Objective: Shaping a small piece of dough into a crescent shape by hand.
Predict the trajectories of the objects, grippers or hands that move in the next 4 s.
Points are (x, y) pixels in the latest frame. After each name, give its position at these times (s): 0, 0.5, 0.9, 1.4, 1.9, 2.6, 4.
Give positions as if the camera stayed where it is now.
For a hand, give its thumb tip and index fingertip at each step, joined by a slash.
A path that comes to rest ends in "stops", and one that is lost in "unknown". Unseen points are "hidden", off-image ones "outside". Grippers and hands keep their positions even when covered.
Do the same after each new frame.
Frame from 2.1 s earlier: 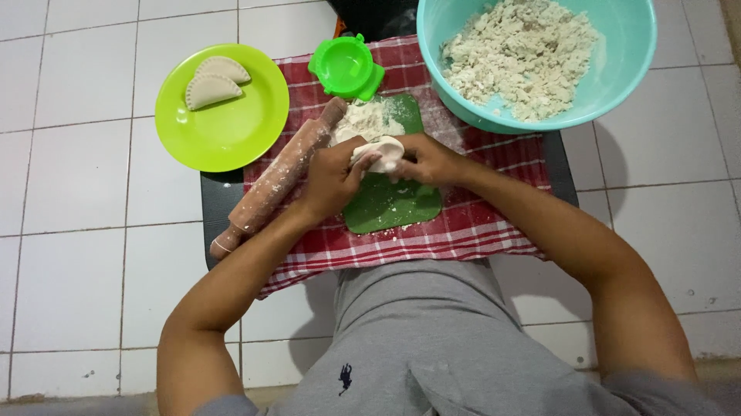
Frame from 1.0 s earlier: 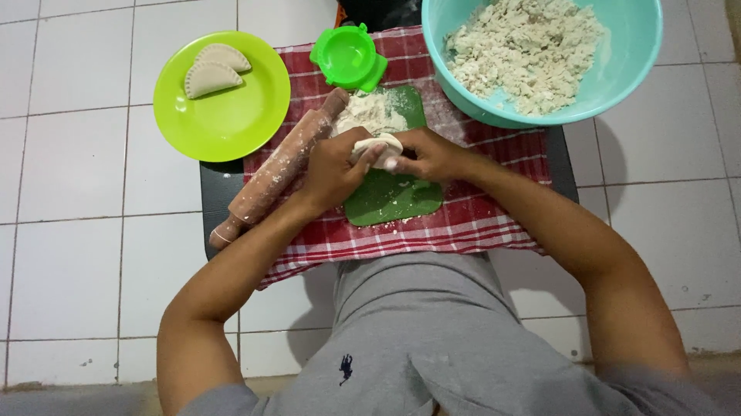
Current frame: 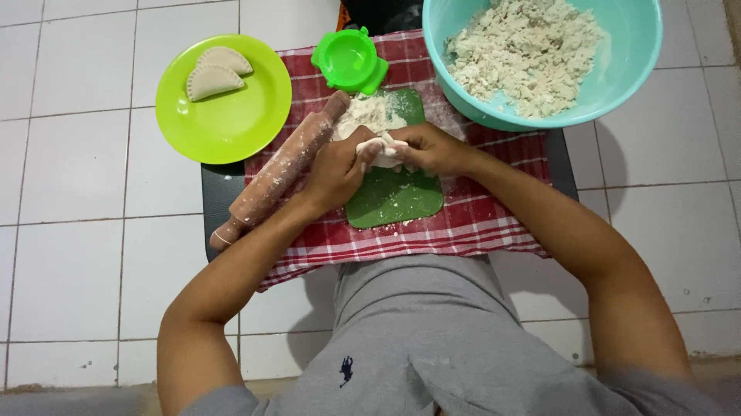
left hand: (376, 143)/(379, 145) (380, 146)/(381, 151) (377, 145)/(379, 152) (387, 153)/(378, 148) (379, 147)/(380, 146) (371, 141)/(377, 140) (377, 143)/(394, 121)
right hand: (392, 147)/(376, 148) (403, 126)/(384, 146) (387, 149)/(379, 158) (388, 151)/(388, 157) (400, 135)/(379, 135) (394, 137)/(391, 153) (386, 156)/(372, 143)

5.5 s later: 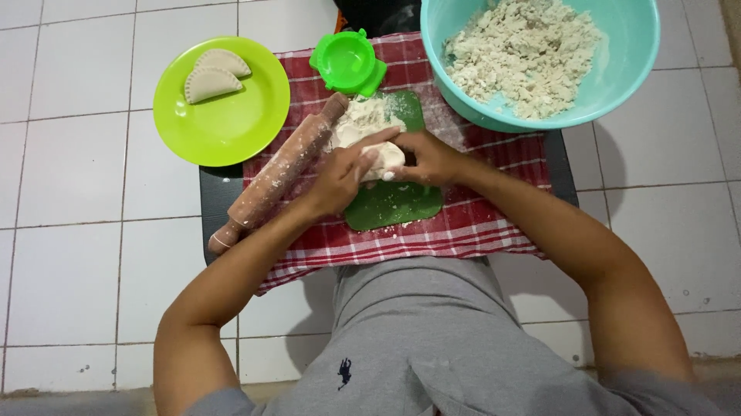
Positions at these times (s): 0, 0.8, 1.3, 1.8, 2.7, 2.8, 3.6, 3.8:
left hand: (374, 149)/(394, 124) (392, 160)/(397, 121) (382, 145)/(398, 135) (385, 149)/(384, 130) (379, 145)/(379, 136) (380, 147)/(380, 138) (392, 159)/(383, 137) (386, 154)/(382, 138)
right hand: (382, 168)/(376, 155) (394, 134)/(385, 156) (378, 174)/(386, 167) (389, 146)/(377, 158) (382, 160)/(375, 154) (382, 161)/(372, 153) (383, 145)/(389, 167) (385, 141)/(383, 160)

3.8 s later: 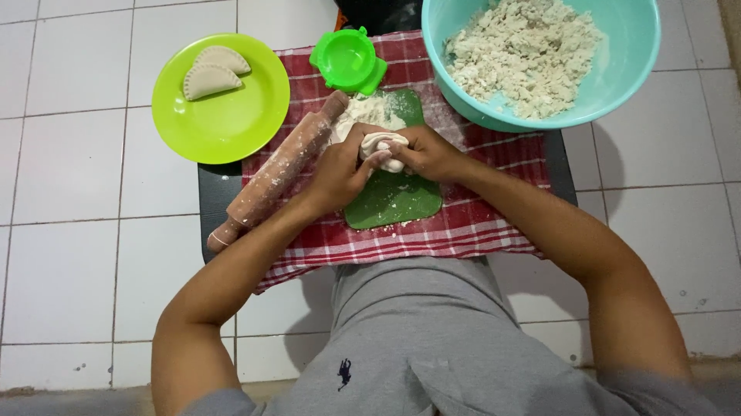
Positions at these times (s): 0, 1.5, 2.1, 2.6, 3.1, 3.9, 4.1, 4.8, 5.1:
small piece of white dough: (383, 149) (379, 145) (377, 143) (375, 140) (375, 139) (372, 133) (386, 142) stops
left hand: (386, 153)/(382, 137) (365, 132)/(376, 130) (360, 128)/(372, 126) (354, 122)/(369, 122) (352, 121)/(366, 120) (334, 116)/(358, 111) (374, 147)/(389, 128) (372, 138)/(371, 131) (378, 141)/(375, 135)
right hand: (385, 140)/(383, 159) (384, 141)/(387, 160) (386, 140)/(389, 160) (386, 139)/(385, 156) (388, 138)/(386, 154) (395, 123)/(385, 151) (408, 113)/(378, 142) (388, 139)/(381, 148) (380, 144)/(377, 151)

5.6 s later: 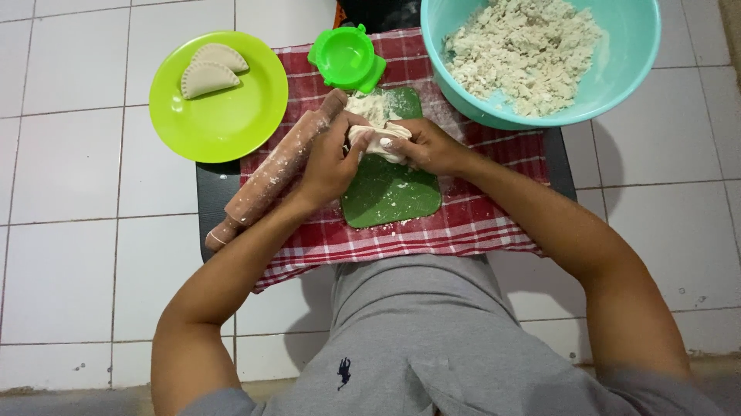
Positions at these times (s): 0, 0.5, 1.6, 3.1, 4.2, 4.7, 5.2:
left hand: (370, 131)/(369, 127) (361, 122)/(364, 123) (367, 138)/(388, 111) (359, 125)/(367, 108) (374, 137)/(371, 129) (351, 115)/(353, 112) (375, 138)/(368, 126)
right hand: (385, 136)/(386, 151) (389, 137)/(381, 145) (390, 139)/(376, 138) (404, 116)/(389, 145) (386, 142)/(382, 150) (390, 138)/(392, 151) (401, 117)/(387, 144)

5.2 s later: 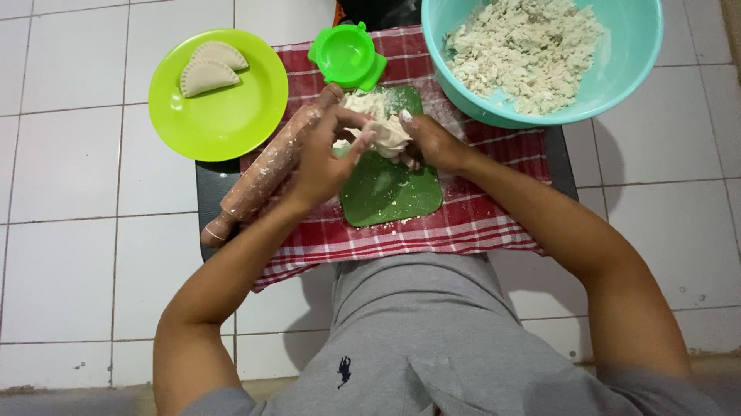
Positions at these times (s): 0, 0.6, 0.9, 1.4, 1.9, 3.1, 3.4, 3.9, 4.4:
left hand: (374, 136)/(368, 124) (383, 138)/(374, 126) (382, 140)/(376, 135) (359, 116)/(354, 107) (382, 136)/(374, 105) (375, 138)/(374, 118) (374, 146)/(375, 125) (364, 135)/(370, 119) (392, 155)/(382, 113)
right hand: (400, 115)/(386, 142) (384, 141)/(373, 136) (388, 143)/(372, 136) (388, 132)/(385, 147) (380, 150)/(376, 146) (391, 133)/(374, 120) (389, 128)/(368, 120) (377, 157)/(370, 107) (393, 122)/(373, 122)

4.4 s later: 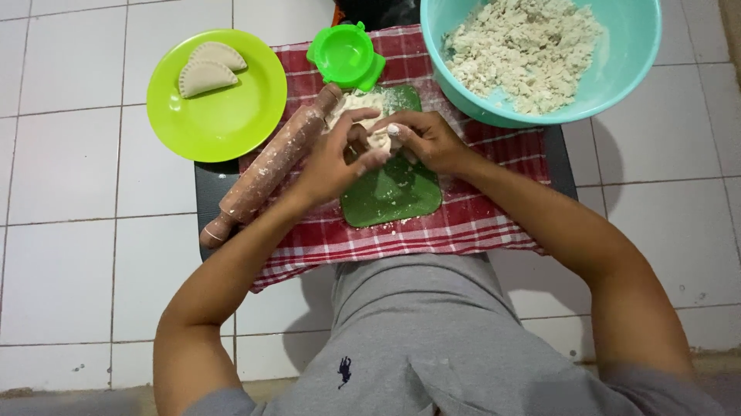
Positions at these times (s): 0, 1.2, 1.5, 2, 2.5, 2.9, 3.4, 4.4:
small piece of white dough: (381, 141) (376, 133) (375, 138) (374, 141) (373, 133) (374, 130) (372, 124) (368, 125)
left hand: (391, 156)/(380, 114) (379, 143)/(370, 113) (378, 140)/(376, 121) (373, 133)/(378, 124) (374, 137)/(369, 125) (367, 130)/(368, 121) (363, 120)/(362, 109) (367, 132)/(365, 118)
right hand: (392, 122)/(372, 122) (382, 136)/(371, 112) (382, 140)/(377, 120) (379, 149)/(366, 122) (383, 138)/(372, 105) (389, 121)/(380, 111) (391, 112)/(385, 103) (387, 117)/(379, 108)

